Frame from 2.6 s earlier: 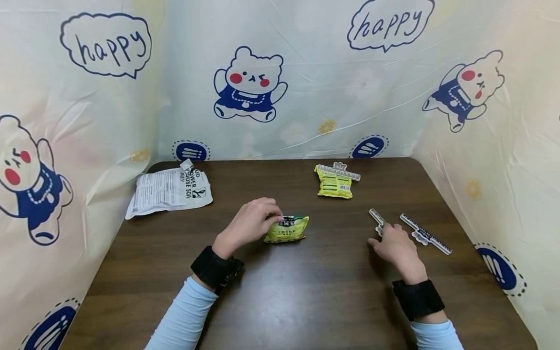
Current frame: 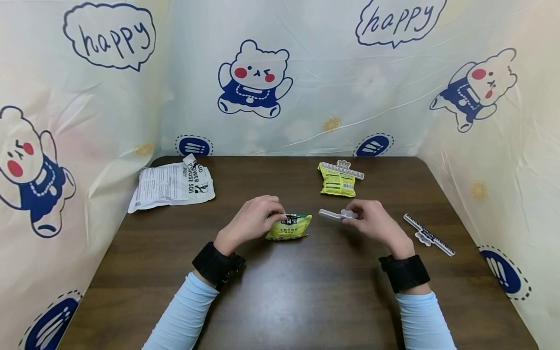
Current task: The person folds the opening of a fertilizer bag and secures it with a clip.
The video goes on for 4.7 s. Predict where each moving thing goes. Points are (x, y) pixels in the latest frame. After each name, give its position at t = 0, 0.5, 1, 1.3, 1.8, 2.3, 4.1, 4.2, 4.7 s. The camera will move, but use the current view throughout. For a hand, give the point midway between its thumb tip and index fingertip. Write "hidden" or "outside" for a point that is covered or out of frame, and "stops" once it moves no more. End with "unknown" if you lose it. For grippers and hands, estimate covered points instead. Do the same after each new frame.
white plastic bag clip: (340, 216) (320, 209) (317, 214) (314, 214) (311, 215) stops
right hand: (337, 218) (321, 211) (317, 216) (314, 217) (309, 217) (308, 216) (306, 217) stops

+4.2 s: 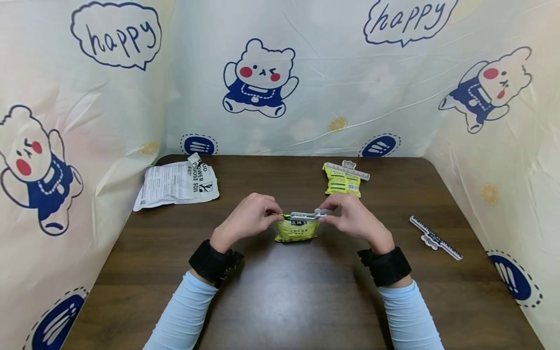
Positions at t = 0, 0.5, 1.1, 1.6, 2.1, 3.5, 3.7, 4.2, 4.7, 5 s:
white plastic bag clip: (313, 216) (311, 216) (311, 216) (308, 215) (308, 215) (306, 216) (306, 216) (305, 215) (306, 215) (304, 209)
left hand: (275, 220) (278, 221) (269, 218) (272, 218) (272, 219) (275, 215) (279, 219) (281, 218) (268, 234) (271, 250)

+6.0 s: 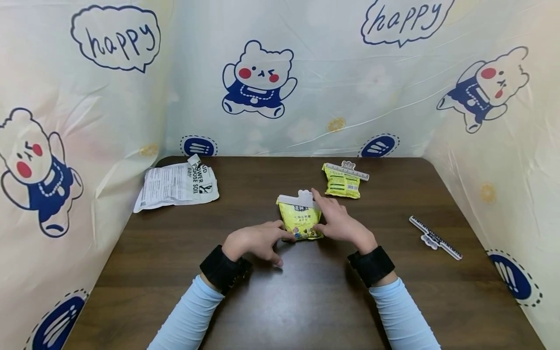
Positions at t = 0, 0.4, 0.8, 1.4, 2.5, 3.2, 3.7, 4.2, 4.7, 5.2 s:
small yellow packet: (300, 220) (300, 220) (299, 218) (299, 219) (298, 209) (298, 209) (297, 208) (296, 204) stops
white plastic bag clip: (302, 200) (301, 200) (302, 201) (302, 202) (302, 195) (302, 194) (302, 194) (298, 189) (300, 186) (300, 185)
left hand: (282, 253) (282, 252) (282, 250) (284, 247) (284, 237) (278, 241) stops
right hand: (304, 208) (305, 209) (303, 224) (302, 240) (298, 231) (294, 229) (294, 227) (294, 223) (293, 219) (290, 219)

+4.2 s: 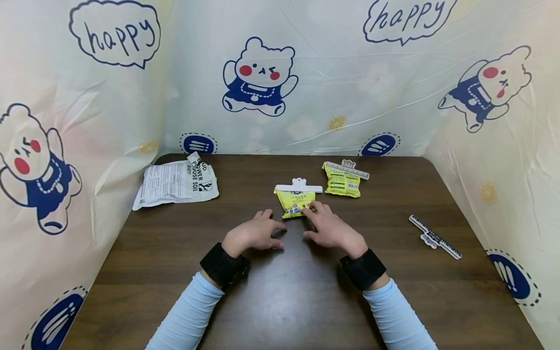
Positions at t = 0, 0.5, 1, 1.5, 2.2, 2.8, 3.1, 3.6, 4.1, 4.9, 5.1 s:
small yellow packet: (296, 202) (297, 199) (297, 199) (296, 198) (296, 197) (298, 193) (298, 190) (298, 189) (298, 189) (298, 182) (298, 181)
white plastic bag clip: (298, 188) (300, 184) (300, 183) (301, 183) (300, 182) (301, 177) (302, 175) (302, 175) (302, 175) (302, 169) (302, 169)
right hand: (294, 222) (293, 218) (290, 218) (289, 219) (288, 217) (289, 211) (289, 208) (290, 207) (291, 206) (291, 201) (291, 201)

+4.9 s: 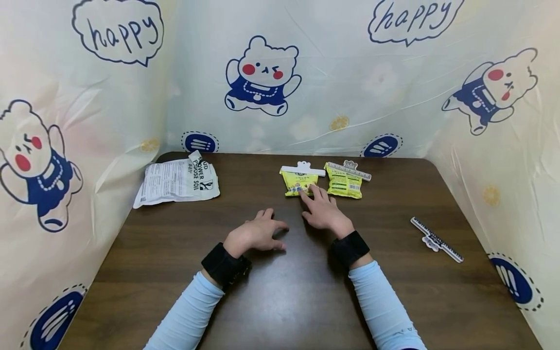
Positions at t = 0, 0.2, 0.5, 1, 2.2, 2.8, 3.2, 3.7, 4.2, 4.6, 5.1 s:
white printed soil bag: (178, 181) (178, 181) (178, 181) (178, 181) (179, 181) (178, 182) (185, 184) (206, 191) (209, 194) stops
left hand: (280, 238) (280, 239) (280, 239) (280, 239) (221, 199) (220, 203) (228, 211) (246, 225) (241, 206) (206, 193) (198, 194)
right hand: (292, 201) (292, 201) (292, 201) (293, 218) stops

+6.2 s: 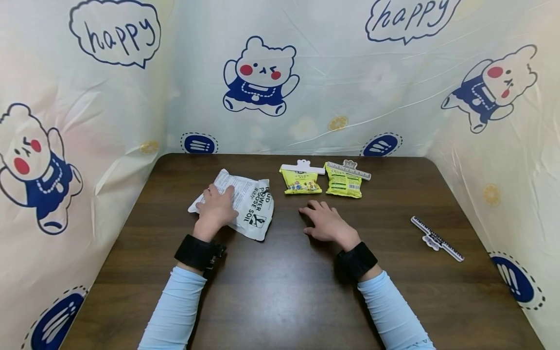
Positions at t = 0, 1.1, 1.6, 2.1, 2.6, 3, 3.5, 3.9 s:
white printed soil bag: (235, 203) (253, 214) (261, 221) (270, 231) (271, 234) (269, 231) (269, 220) (268, 211)
left hand: (226, 200) (238, 203) (248, 209) (261, 217) (268, 228) (265, 245) (251, 247) (243, 226)
right hand: (293, 220) (292, 216) (292, 215) (296, 229) (294, 236) (292, 235) (289, 220) (290, 211)

